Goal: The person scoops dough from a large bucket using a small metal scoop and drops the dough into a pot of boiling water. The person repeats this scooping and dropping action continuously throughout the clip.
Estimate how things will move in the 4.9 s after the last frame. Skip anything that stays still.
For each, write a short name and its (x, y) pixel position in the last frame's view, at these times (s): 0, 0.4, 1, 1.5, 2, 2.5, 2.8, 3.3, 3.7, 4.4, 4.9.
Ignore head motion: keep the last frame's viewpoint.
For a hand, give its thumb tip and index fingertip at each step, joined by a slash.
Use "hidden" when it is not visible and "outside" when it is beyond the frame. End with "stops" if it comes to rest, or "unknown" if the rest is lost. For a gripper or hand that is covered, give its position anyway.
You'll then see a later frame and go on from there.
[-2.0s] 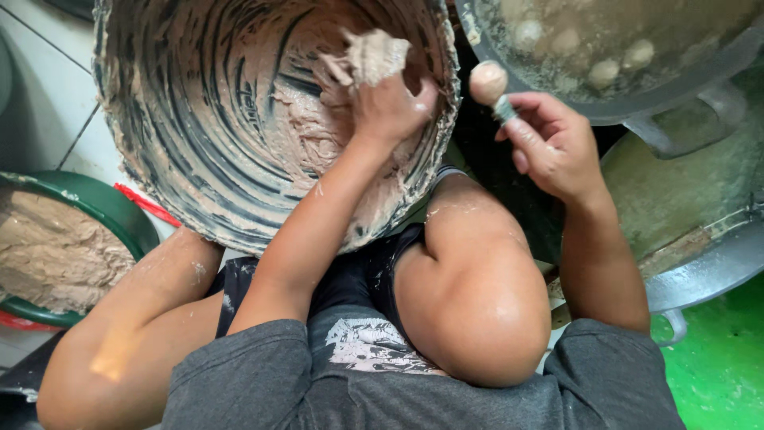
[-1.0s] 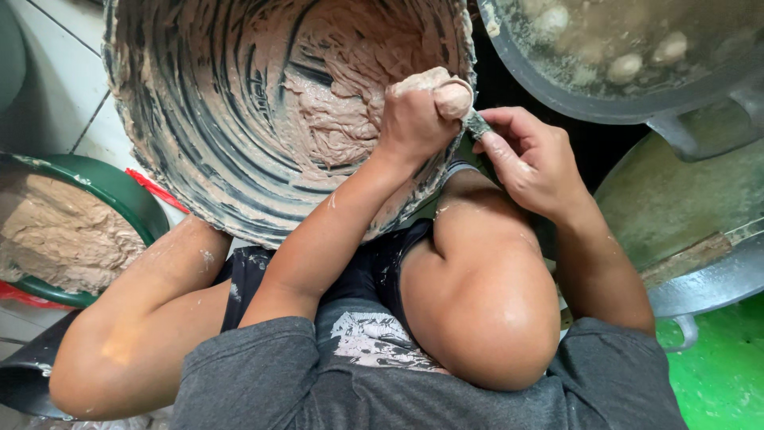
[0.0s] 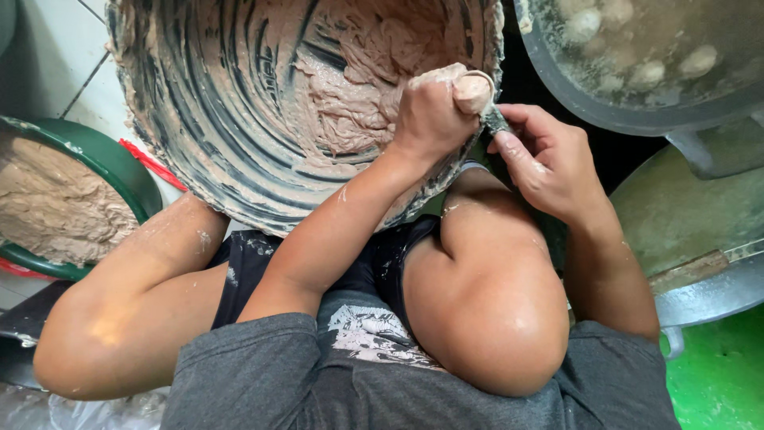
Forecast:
small metal scoop with wrapped handle: (485, 105) outside (573, 12) (483, 71) outside (480, 75) outside (485, 61) (517, 18) (470, 43) (502, 40)
left hand: (482, 93)/(468, 88) (427, 114)/(391, 119) (474, 68)/(452, 82) (472, 62)/(460, 51) (451, 55)/(442, 58) (475, 50)/(463, 49) (449, 70)/(431, 83) (469, 57)/(455, 58) (457, 32)/outside (387, 40)/(389, 74) (392, 114)/(380, 100)
right hand: (501, 133)/(496, 111) (594, 30)/(593, 8) (595, 59)/(595, 43) (513, 101)/(503, 80) (601, 27)/outside (506, 102)/(497, 72) outside (515, 91)/(514, 55) (539, 60)/(530, 25) (498, 81)/(500, 41) (519, 103)/(529, 76)

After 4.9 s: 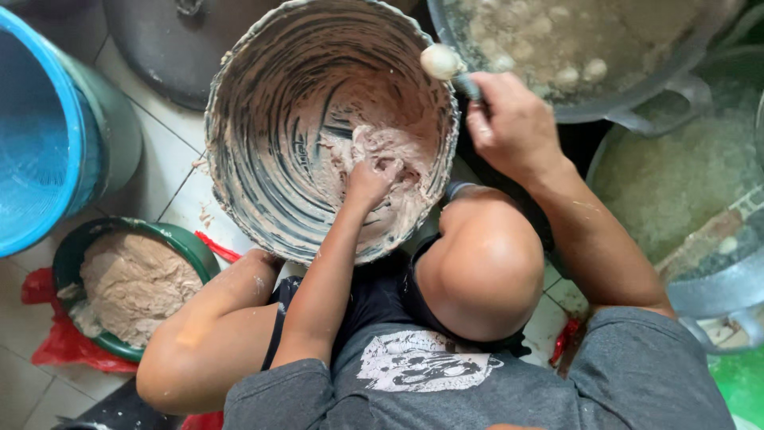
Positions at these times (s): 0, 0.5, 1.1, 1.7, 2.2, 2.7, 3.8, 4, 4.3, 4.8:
small metal scoop with wrapped handle: (452, 73) (657, 240) (656, 291) (655, 346) outside hidden outside outside hidden hidden
wire skimmer with wooden handle: (716, 229) (716, 229) (717, 348) (644, 314) (762, 254) (732, 88) outside outside (697, 43) (741, 218)
sticky pinkish dough mass: (382, 161) (385, 169) (381, 171) (375, 169) (379, 156) (376, 149) (364, 143) (365, 146) stops
left hand: (400, 163)/(390, 159) (400, 177)/(375, 135) (379, 189)/(368, 157) (376, 193)/(365, 167) (401, 194)/(390, 174) (406, 182)/(397, 168) (411, 172)/(410, 161) (407, 172)/(399, 162) (410, 181)/(398, 164) (420, 184)/(407, 166)
right hand: (479, 110)/(479, 90) (642, 264)/(669, 249) (631, 358)/(690, 353) (610, 355)/(593, 329) (701, 334)/(694, 302) (680, 144)/(682, 120) outside outside (647, 76)/(681, 17) (692, 211)/(745, 186)

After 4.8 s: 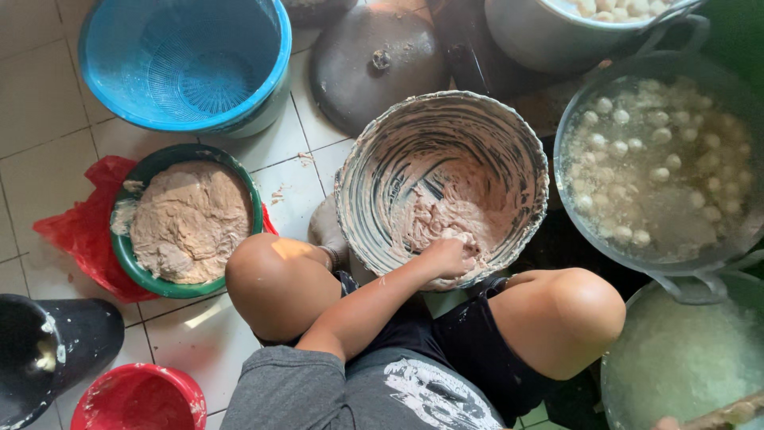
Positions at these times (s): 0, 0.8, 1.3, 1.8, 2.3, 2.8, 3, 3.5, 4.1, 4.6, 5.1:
small metal scoop with wrapped handle: hidden hidden (687, 418) (592, 247) (534, 228) (647, 231) (587, 235) (549, 239) (595, 236) (541, 243) (632, 232)
wire skimmer with wooden handle: (734, 413) (719, 394) (710, 403) (714, 388) stops
left hand: (474, 263)/(467, 246) (467, 256)/(456, 248) (454, 189)/(439, 184) (525, 225)/(507, 227) (524, 232)/(517, 223) (504, 232)/(489, 233) (525, 228)/(510, 229) (506, 225)/(506, 216) (518, 228)/(508, 233) (510, 236)/(499, 231) (513, 237)/(502, 236)
right hand: (691, 394)/(738, 390) (665, 417)/(708, 416) (667, 423)/outside (605, 274)/(602, 267) (552, 246)/(546, 236) (652, 248)/(658, 241) (601, 254)/(600, 248) (567, 257)/(560, 246) (602, 255)/(603, 251) (558, 260)/(551, 250) (625, 253)/(629, 239)

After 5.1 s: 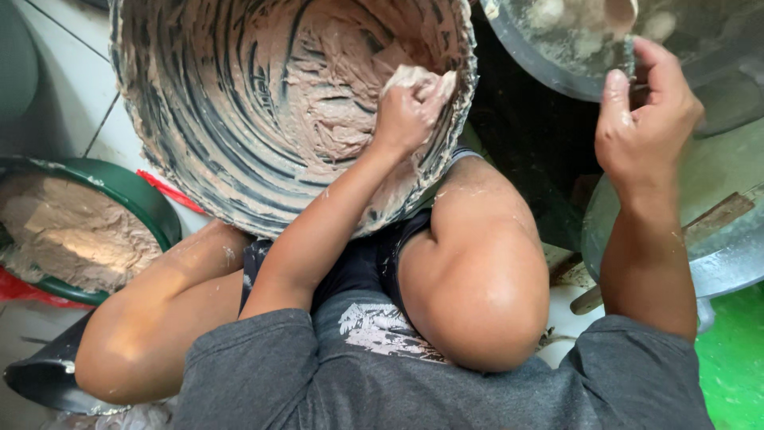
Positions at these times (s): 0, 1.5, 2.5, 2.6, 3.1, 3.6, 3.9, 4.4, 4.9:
small metal scoop with wrapped handle: (623, 31) (469, 80) (481, 75) (469, 87) (625, 2) (493, 77) (457, 98) outside outside
sticky pinkish dough mass: (344, 102) (347, 97) (343, 99) (343, 101) (354, 103) (343, 99) (345, 104) (362, 99) (356, 93)
left hand: (445, 86)/(432, 86) (465, 71)/(452, 67) (462, 72)/(445, 75) (466, 76)/(452, 73) (410, 77)/(376, 70) (459, 74)/(439, 79) (457, 89)/(450, 82) (435, 89)/(426, 90) (459, 70)/(437, 89)
right hand: (608, 79)/(617, 49) (493, 103)/(490, 83) (506, 104)/(505, 82) (492, 110)/(490, 89) (616, 52)/(626, 22) (516, 109)/(511, 82) (478, 122)/(465, 101) (555, 35)/(558, 5) (603, 25)/(611, 5)

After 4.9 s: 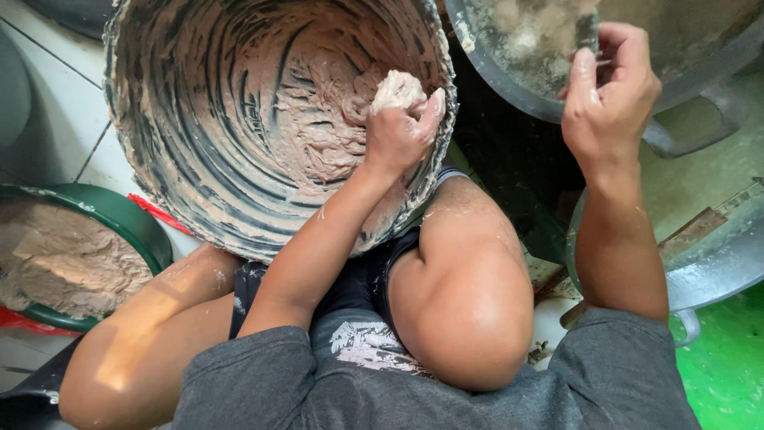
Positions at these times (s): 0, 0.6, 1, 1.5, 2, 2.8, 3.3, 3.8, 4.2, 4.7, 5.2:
small metal scoop with wrapped handle: (585, 21) (461, 69) (449, 84) (432, 103) (435, 89) (439, 68) (541, 9) (438, 102) (474, 80) (522, 52) (434, 124)
sticky pinkish dough mass: (344, 119) (328, 121) (341, 121) (336, 122) (336, 117) (324, 121) stops
left hand: (442, 97)/(422, 114) (426, 87)/(412, 85) (429, 91)/(419, 110) (430, 89)/(423, 87) (414, 87)/(400, 80) (427, 69)/(412, 65) (427, 81)/(416, 99) (428, 86)/(424, 84) unknown
right hand: (574, 56)/(580, 38) (486, 94)/(478, 81) outside (456, 126)/(445, 101) outside (469, 89)/(460, 76) (535, 35)/(535, 34) (460, 120)/(448, 95) (638, 35)/outside (533, 90)/(534, 71) (455, 142)/(446, 120)

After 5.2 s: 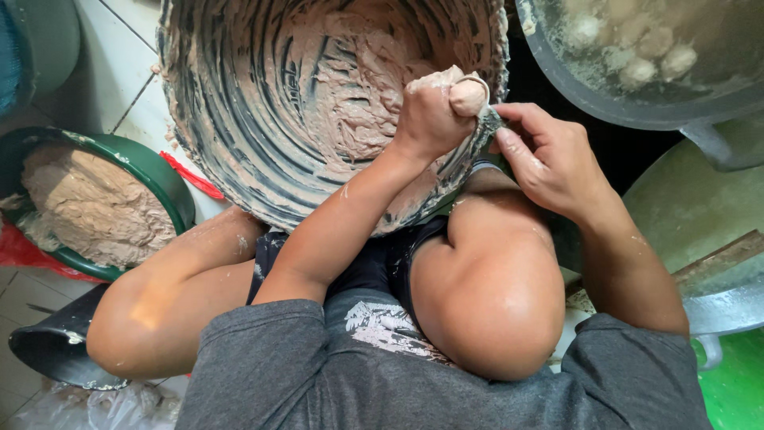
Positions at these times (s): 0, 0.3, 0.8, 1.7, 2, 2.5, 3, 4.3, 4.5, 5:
small metal scoop with wrapped handle: (480, 109) (518, 72) (730, 15) (499, 94) (616, 29) (491, 110) (637, 30) (598, 87) (505, 115) (530, 98)
sticky pinkish dough mass: (370, 96) (401, 118) (404, 101) (394, 100) (397, 98) (396, 102) (399, 95) (394, 106) (392, 105) (386, 100)
left hand: (477, 96)/(467, 96) (406, 61)/(392, 40) (429, 141)/(411, 134) (461, 83)/(449, 84) (462, 83)/(449, 101) (489, 97)/(479, 89) (458, 92)/(453, 99) (479, 87)/(462, 100) (482, 104)/(464, 106) (447, 93)/(433, 98)
right hand: (500, 129)/(493, 106) (542, 101)/(533, 81) (715, 56)/(745, 19) (521, 120)/(512, 97) (612, 51)/(626, 10) (507, 138)/(498, 109) (629, 64)/(651, 23) (598, 126)/(597, 106) (527, 142)/(523, 117) (552, 125)/(539, 104)

